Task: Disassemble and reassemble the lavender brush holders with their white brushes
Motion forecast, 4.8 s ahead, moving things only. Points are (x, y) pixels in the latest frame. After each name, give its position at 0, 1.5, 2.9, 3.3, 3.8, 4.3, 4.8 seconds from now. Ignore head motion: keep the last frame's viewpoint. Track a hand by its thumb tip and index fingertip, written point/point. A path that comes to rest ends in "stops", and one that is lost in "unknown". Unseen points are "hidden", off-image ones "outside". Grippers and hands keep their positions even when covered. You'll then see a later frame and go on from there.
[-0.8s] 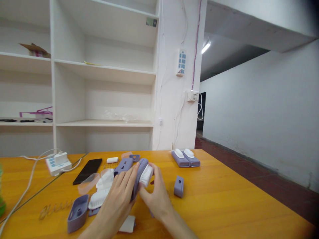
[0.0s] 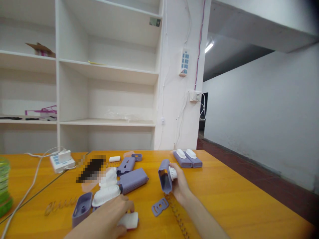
lavender holder body: (165, 176) (144, 194) (143, 194) (138, 186) (141, 193) (146, 202) (147, 195)
white oval brush: (173, 173) hidden hidden (147, 210) (123, 199) stops
lavender end cap: (182, 187) (182, 187) (182, 187) (182, 187) (182, 187) (177, 181) (173, 181)
metal coil spring: (177, 216) (177, 216) (177, 216) (177, 216) (177, 216) (177, 216) (196, 227)
white roller: (129, 221) (113, 181) stops
left hand: (122, 228)/(135, 214) (146, 200)/(138, 173) (146, 199)/(140, 174) (140, 184)/(136, 172) (140, 204)/(136, 172) (139, 213)/(147, 185) (191, 228)/(186, 221)

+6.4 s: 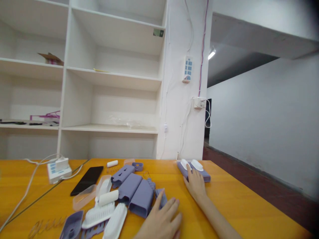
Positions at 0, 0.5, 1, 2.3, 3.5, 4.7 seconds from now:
lavender holder body: (143, 197) (139, 194) (139, 190) (146, 191) (140, 182) (140, 180)
lavender end cap: (161, 197) (160, 188) (160, 179) (162, 184) (158, 178) (155, 179)
metal coil spring: (150, 181) (149, 174) (150, 171) hidden hidden (149, 168)
white roller: (112, 163) (112, 163) (112, 163) (112, 163) (112, 163) (115, 153)
lavender holder with white brush: (185, 169) (188, 186) (186, 185) (187, 185) (185, 186) hidden
left hand: (181, 229)/(181, 213) (165, 207)/(167, 196) (162, 187)/(163, 183) (152, 180)/(157, 178) (163, 197)/(168, 195) (123, 146)/(122, 143)
right hand: (187, 176)/(187, 165) (195, 200)/(193, 178) (190, 196)/(193, 178) stops

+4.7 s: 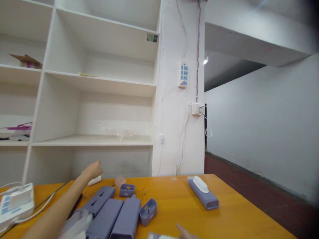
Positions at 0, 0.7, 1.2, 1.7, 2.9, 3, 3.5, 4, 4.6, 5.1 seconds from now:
white roller: (95, 180) outside outside outside stops
left hand: (109, 166)/(108, 162) outside/(115, 229) outside outside outside outside outside outside outside outside

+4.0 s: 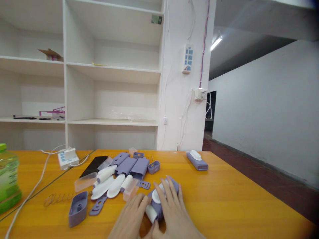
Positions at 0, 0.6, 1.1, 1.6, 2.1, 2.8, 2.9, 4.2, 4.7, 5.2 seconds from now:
lavender holder with white brush: (160, 198) (160, 199) (166, 197) (168, 199) (162, 208) (161, 205) (160, 204) (159, 200) stops
white roller: (151, 213) (144, 213) (144, 204) (138, 197) (131, 191) stops
lavender end cap: (174, 184) (170, 181) (175, 188) (182, 197) (177, 198) (180, 195) (179, 193) stops
left hand: (149, 224)/(152, 204) (143, 227)/(152, 201) (131, 216)/(152, 197) (132, 193)/(139, 189) (151, 235)/(152, 193) (147, 227)/(150, 193) (146, 227)/(149, 193) (144, 224)/(145, 189) stops
right hand: (161, 227)/(154, 186) (165, 221)/(156, 186) (171, 223)/(168, 175) (172, 224)/(171, 173) (168, 217)/(166, 177) (175, 190)/(169, 195) (175, 189)/(169, 195) (174, 183)/(171, 192) (176, 182)/(175, 192) (177, 181)/(174, 192)

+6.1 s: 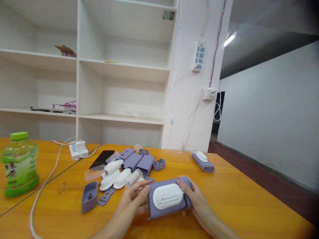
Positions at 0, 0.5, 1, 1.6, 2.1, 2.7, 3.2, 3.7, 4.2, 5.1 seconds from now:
lavender holder with white brush: (168, 199) (164, 196) (164, 195) (162, 206) (146, 208) (148, 214) (142, 206) (150, 206) (158, 208) (159, 212)
lavender end cap: (186, 189) (183, 191) (185, 191) (184, 197) (186, 193) (185, 199) (191, 192) (185, 185) stops
metal coil spring: hidden hidden hidden hidden (175, 197) (174, 203) (173, 195) (169, 181) stops
left hand: (149, 185)/(154, 181) (151, 184)/(151, 179) (150, 182)/(150, 178) (159, 208)/(158, 186) (147, 189)/(143, 194) (147, 195)/(135, 196) (140, 190)/(132, 189) (146, 199)/(144, 190) (149, 221)/(151, 190) (157, 213)/(153, 192)
right hand: (178, 180)/(177, 184) (176, 179)/(175, 184) (178, 177)/(177, 184) (176, 181)/(173, 188) (180, 178)/(180, 185) (177, 183)/(178, 191) (184, 177)/(186, 184) (184, 178)/(187, 168) (154, 227)/(167, 179) (155, 215)/(160, 188)

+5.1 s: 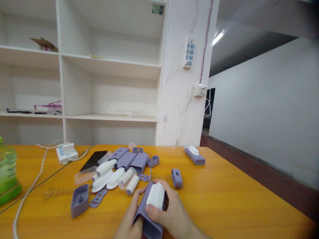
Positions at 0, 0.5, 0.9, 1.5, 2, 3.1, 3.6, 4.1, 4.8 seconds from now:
lavender holder with white brush: (152, 207) (153, 209) (156, 206) (154, 213) (154, 217) (149, 214) (151, 202) (160, 212) (165, 208)
left hand: (150, 208)/(146, 188) (151, 206)/(143, 190) (155, 230)/(153, 190) outside/(157, 187) outside/(155, 187) (149, 207)/(144, 191) (143, 190)/(142, 198) (151, 196)/(158, 203) (158, 175)/(163, 171)
right hand: (148, 210)/(153, 184) (148, 207)/(153, 184) (153, 225)/(159, 176) outside/(158, 183) outside/(155, 183) outside/(152, 185) (165, 216)/(158, 184) (157, 236)/(157, 196) unknown

